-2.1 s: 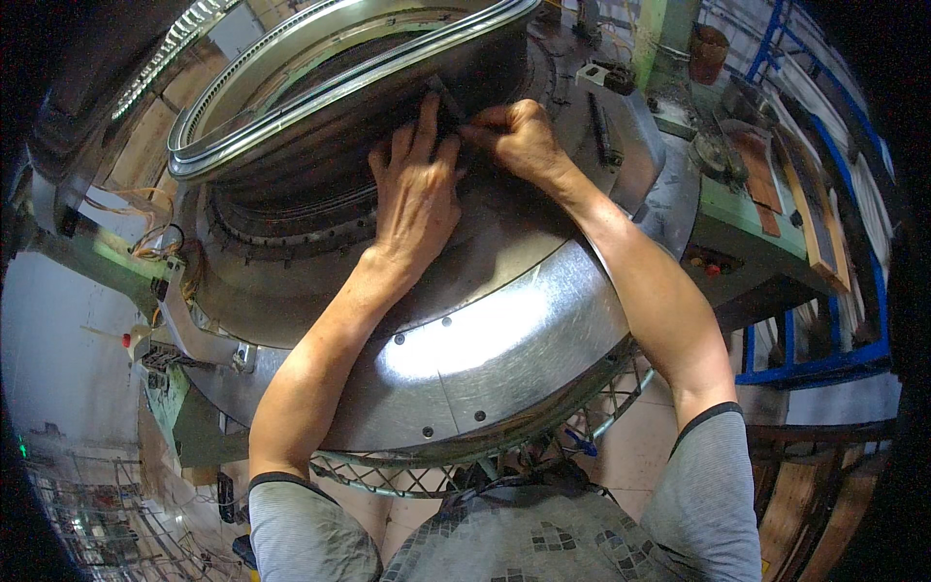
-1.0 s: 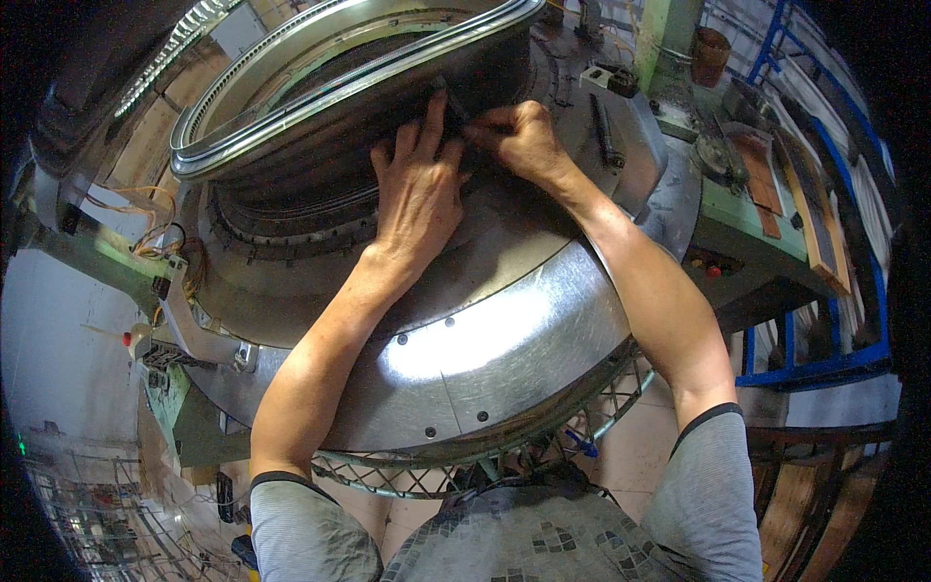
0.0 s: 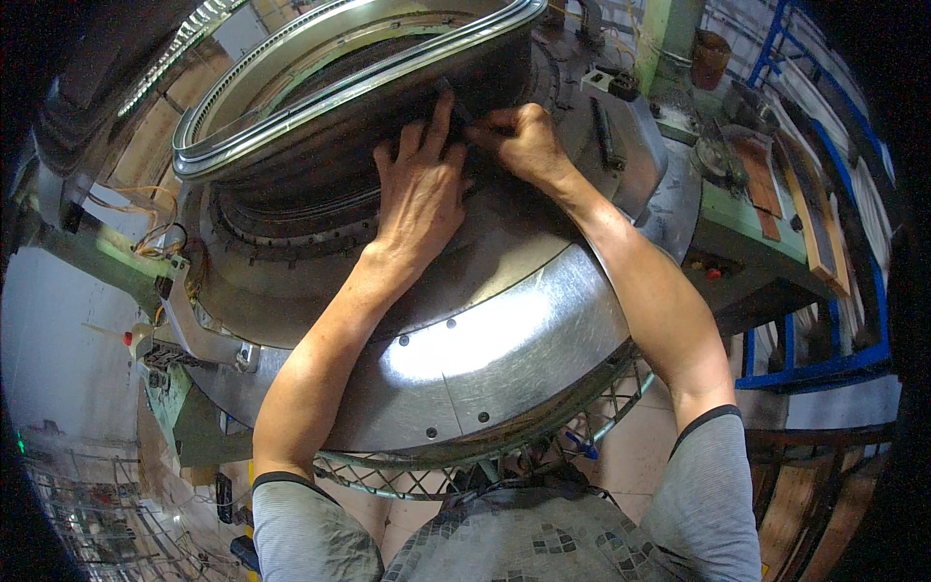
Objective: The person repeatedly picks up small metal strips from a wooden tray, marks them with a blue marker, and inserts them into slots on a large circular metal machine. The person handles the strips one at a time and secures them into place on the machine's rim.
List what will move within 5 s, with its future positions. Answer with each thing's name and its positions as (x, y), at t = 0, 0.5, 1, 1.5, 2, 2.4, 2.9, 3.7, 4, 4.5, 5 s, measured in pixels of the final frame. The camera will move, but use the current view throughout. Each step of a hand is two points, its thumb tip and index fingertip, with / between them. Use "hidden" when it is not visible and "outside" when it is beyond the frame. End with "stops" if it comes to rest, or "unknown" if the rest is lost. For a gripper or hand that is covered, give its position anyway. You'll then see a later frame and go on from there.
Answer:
left hand: (454, 183)/(461, 150) (457, 182)/(465, 145) (421, 172)/(431, 126) (434, 181)/(430, 176) (422, 158)/(412, 158) (411, 153)/(427, 120) (414, 157)/(450, 81) (342, 218)/(324, 224) (458, 244)/(461, 186) (773, 292)/(778, 257) (804, 212)/(796, 181)
right hand: (468, 136)/(476, 125) (470, 134)/(477, 128) (468, 140)/(480, 134) (501, 170)/(506, 168) (455, 128)/(467, 118) (471, 126)/(487, 119) (470, 126)/(478, 115) (480, 182)/(479, 156) (611, 296)/(609, 270) (845, 216)/(841, 222) (797, 190)/(797, 204)

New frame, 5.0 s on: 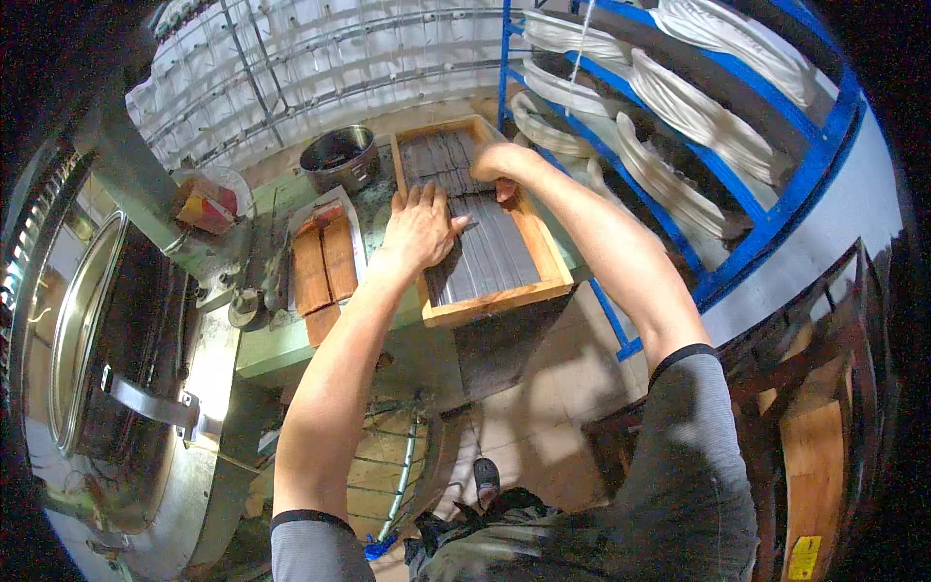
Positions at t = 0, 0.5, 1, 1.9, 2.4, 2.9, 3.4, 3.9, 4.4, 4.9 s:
blue air blow gun: (378, 547) (378, 547) (378, 547) (378, 547) hidden hidden hidden (371, 545) outside outside
wide stack of metal strips: hidden hidden hidden (318, 423) outside outside outside outside outside outside
left hand: (462, 216)/(437, 184) (462, 214)/(435, 197) (460, 214)/(435, 196) (342, 451)/(318, 417) outside outside outside outside outside outside
right hand: (478, 178)/(490, 193) (474, 162)/(486, 171) (471, 174)/(477, 175) (381, 453)/(372, 454) (290, 581)/(263, 547) outside (332, 577)/(331, 559) (385, 547)/(378, 541) outside outside

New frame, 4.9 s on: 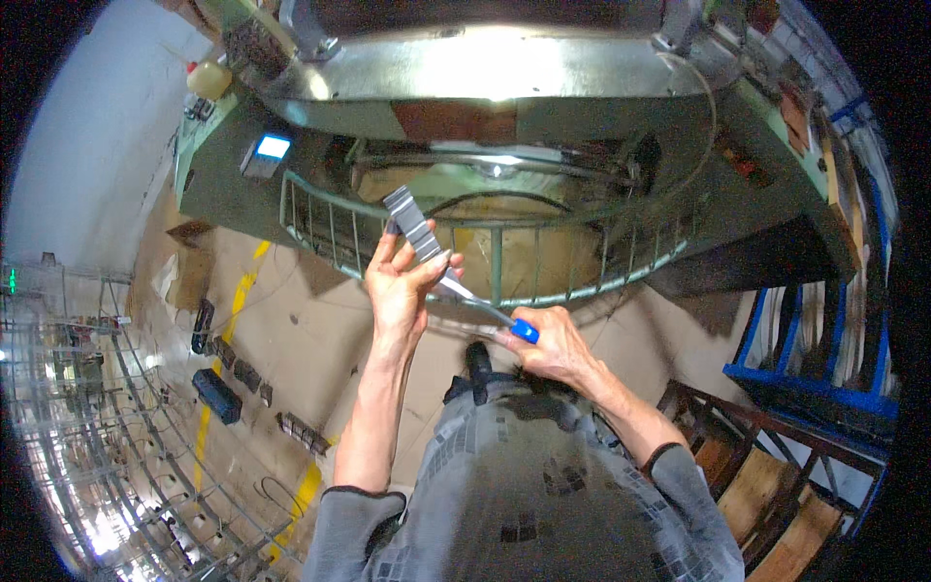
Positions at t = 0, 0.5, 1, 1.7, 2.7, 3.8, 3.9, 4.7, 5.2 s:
blue air blow gun: (524, 330) (561, 305) (585, 289) stops
wide stack of metal strips: (419, 237) (454, 211) (433, 74) (456, 69) (445, 76) stops
thin bunch of metal strips: hidden hidden hidden hidden (396, 185) (388, 192) (387, 192) (395, 196) (448, 251)
left hand: (440, 261)/(410, 218) (480, 232)/(450, 190) (452, 99)/(430, 59) (436, 114)/(449, 71) (394, 203)/(399, 192) (370, 216)/(381, 191) (369, 215)/(380, 190) (392, 215)/(397, 192) (438, 273)/(443, 244)
right hand: (504, 335)/(525, 332) (567, 285)/(577, 258) (436, 153)/(434, 145) (481, 107)/(480, 105) (386, 159)/(390, 162) (380, 181)/(387, 193) (378, 182)/(385, 193) (397, 168)/(400, 170) (459, 219)/(465, 220)

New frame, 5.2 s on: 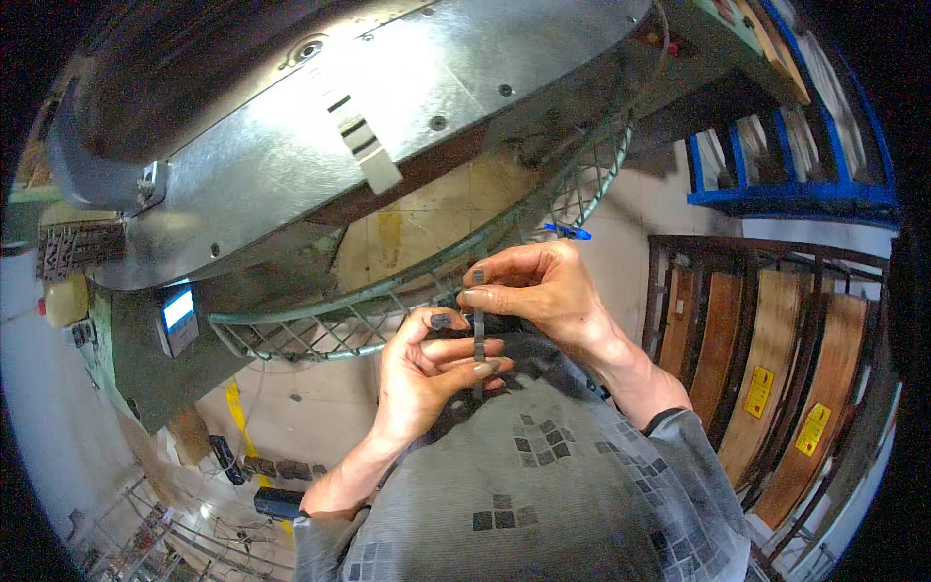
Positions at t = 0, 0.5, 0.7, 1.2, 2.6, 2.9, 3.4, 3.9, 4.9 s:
thin bunch of metal strips: (479, 332) (509, 340) (511, 339) (520, 334) (569, 296) (561, 288) (536, 265) outside outside
left hand: (482, 359)/(461, 322) (512, 368)/(493, 328) (516, 366)/(493, 327) (530, 358)/(502, 319) (567, 328)/(553, 280) (563, 316)/(545, 265) (546, 298)/(520, 236) outside outside
right hand: (472, 294)/(470, 282) (503, 296)/(495, 283) (501, 294)/(493, 281) (506, 288)/(498, 278) (568, 254)/(559, 240) (565, 252)/(560, 227) (546, 266)/(551, 245) (401, 6)/outside outside

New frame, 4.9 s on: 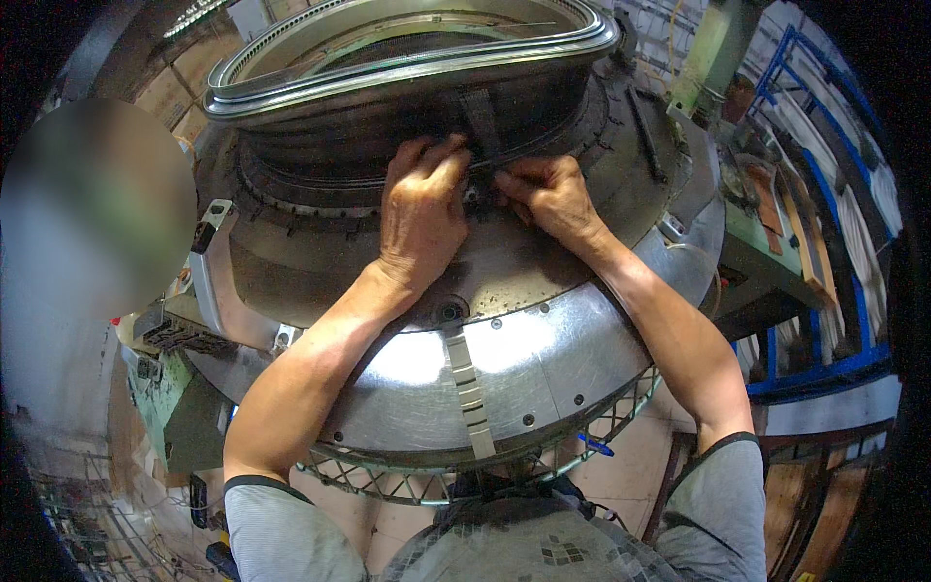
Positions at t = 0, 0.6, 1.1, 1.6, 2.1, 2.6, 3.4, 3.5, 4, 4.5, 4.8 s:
thin bunch of metal strips: (474, 172) (474, 136) (475, 139) (476, 139) (477, 137) (477, 136) (481, 135) stops
left hand: (450, 181)/(462, 155) (459, 194)/(467, 150) (460, 199)/(470, 161) (464, 197)/(471, 159) (460, 199)/(468, 164) (465, 196)/(472, 158) (456, 203)/(470, 163) stops

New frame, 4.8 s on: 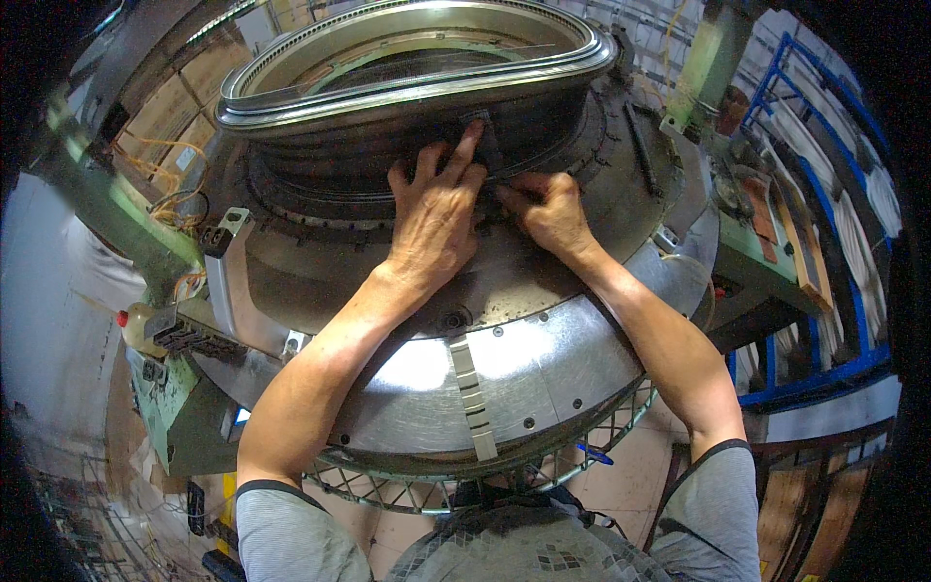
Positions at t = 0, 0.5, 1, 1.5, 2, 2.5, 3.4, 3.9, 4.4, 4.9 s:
left hand: (460, 216)/(474, 175) (458, 215)/(473, 176) (456, 213)/(472, 177) (457, 213)/(474, 174) (456, 217)/(473, 176) (457, 213)/(474, 176) (455, 216)/(473, 178) (457, 210)/(472, 179) (457, 205)/(470, 176) (440, 192)/(476, 146)

